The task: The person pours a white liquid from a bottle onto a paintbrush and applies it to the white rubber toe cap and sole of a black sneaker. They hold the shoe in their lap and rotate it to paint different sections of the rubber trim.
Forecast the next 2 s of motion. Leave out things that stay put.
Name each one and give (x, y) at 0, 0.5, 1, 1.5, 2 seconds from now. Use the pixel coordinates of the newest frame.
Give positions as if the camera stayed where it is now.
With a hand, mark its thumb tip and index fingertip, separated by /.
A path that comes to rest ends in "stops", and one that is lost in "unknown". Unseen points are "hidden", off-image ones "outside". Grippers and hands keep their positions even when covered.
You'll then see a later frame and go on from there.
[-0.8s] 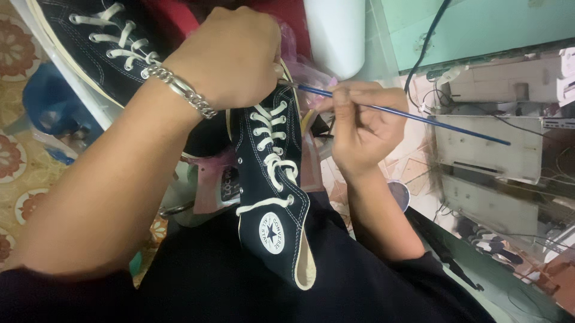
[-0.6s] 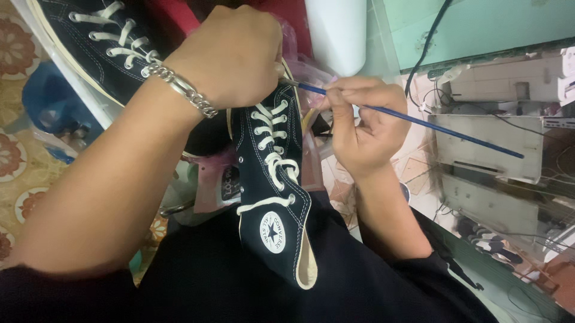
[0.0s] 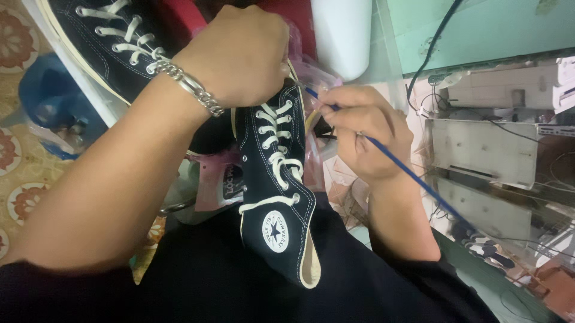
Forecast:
blue paintbrush: (388, 154) (458, 106) (439, 112) (429, 111) (398, 131)
right hand: (331, 106)/(333, 117) (418, 73)/(429, 79) (401, 76)/(405, 88) (401, 73)/(400, 87) (355, 109)/(372, 120)

